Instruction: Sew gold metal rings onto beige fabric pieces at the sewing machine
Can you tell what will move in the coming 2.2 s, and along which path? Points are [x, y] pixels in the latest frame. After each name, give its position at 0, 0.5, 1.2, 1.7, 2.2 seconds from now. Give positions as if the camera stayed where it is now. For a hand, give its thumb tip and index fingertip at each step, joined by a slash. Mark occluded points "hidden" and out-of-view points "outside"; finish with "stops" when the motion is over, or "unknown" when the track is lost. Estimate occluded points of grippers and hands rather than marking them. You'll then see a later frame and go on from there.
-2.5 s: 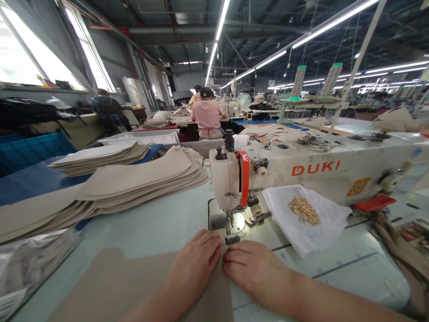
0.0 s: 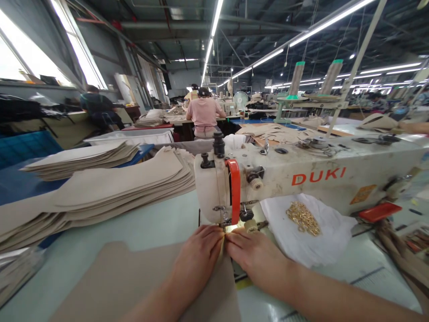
beige fabric panel: [151, 284] [149, 294] [145, 296] [149, 288] [148, 290]
left hand: [222, 238]/[229, 240] [222, 240]/[229, 240] [217, 257]/[228, 240] [218, 252]/[224, 233] [218, 250]/[224, 232]
right hand: [231, 256]/[225, 253] [230, 257]/[227, 254] [229, 270]/[229, 267] [230, 263]/[228, 260] [230, 261]/[227, 258]

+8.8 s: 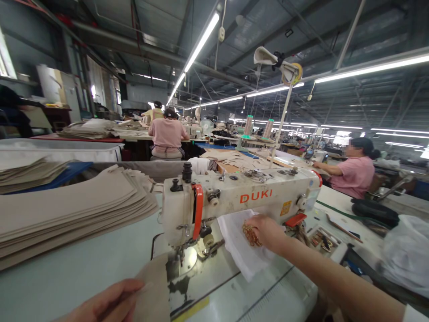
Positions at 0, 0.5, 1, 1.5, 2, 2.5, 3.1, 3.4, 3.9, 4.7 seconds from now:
small gold metal ring: hidden hidden [240, 249] [187, 300] [160, 307] [158, 317] [152, 310] [152, 313] [148, 321] [149, 310]
short beige fabric tab: hidden hidden hidden [154, 305] [154, 311] [153, 320] [142, 316] [145, 320] outside [155, 306]
right hand: [254, 229]/[248, 231] [253, 243]/[251, 249] [238, 252]/[236, 253] [182, 300]/[189, 297] outside/[162, 310] outside/[160, 314] [151, 307]/[159, 307] [151, 310]/[159, 311] outside [161, 315]/[163, 314]

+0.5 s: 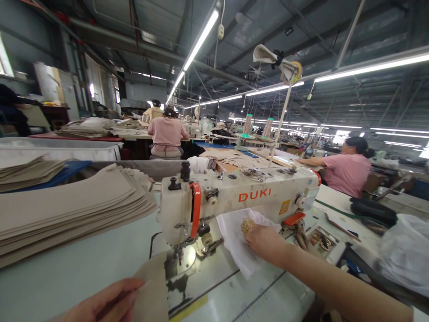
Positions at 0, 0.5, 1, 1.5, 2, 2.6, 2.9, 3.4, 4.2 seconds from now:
small gold metal ring: hidden [238, 247] [184, 298] [157, 306] [155, 315] [149, 308] [150, 311] [145, 319] [146, 308]
short beige fabric tab: hidden hidden [151, 303] [151, 309] [150, 319] [139, 314] [142, 319] outside [152, 304]
right hand: [251, 241]/[250, 247] [236, 250]/[234, 251] [179, 298]/[186, 295] [153, 321]/[159, 308] [150, 321]/[157, 312] [148, 305]/[156, 305] [148, 308]/[157, 309] outside [159, 313]/[160, 312]

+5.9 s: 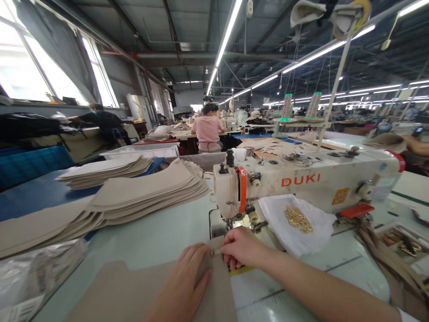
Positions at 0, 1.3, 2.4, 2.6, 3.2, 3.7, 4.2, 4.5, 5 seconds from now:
beige fabric panel: [147, 293] [153, 294] [156, 289] [157, 288] [155, 289] [151, 294] [173, 265] stops
left hand: [206, 268]/[212, 251] [218, 251]/[223, 259] [220, 248]/[224, 256] [222, 247]/[225, 255] [223, 248]/[226, 256] [220, 253]/[227, 253] [231, 234]/[237, 238] [231, 232]/[236, 235] [231, 232]/[235, 234]
right hand: [220, 254]/[223, 256] [231, 255]/[230, 260] [228, 284]/[228, 282] [228, 283]/[229, 282] [227, 271]/[224, 267] [228, 273]/[225, 265] [238, 252]/[234, 248] stops

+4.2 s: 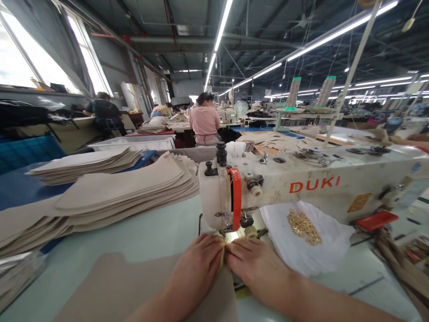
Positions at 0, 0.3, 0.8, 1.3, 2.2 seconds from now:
beige fabric panel: [146, 290] [151, 285] [151, 286] [148, 296] [159, 269]
left hand: [223, 248]/[230, 252] [223, 246]/[230, 247] [223, 246]/[228, 247] [218, 261]/[228, 245] [219, 255]/[223, 240]
right hand: [231, 268]/[226, 263] [231, 265]/[225, 261] [231, 265]/[226, 260] [228, 284]/[227, 282] [227, 277]/[232, 275]

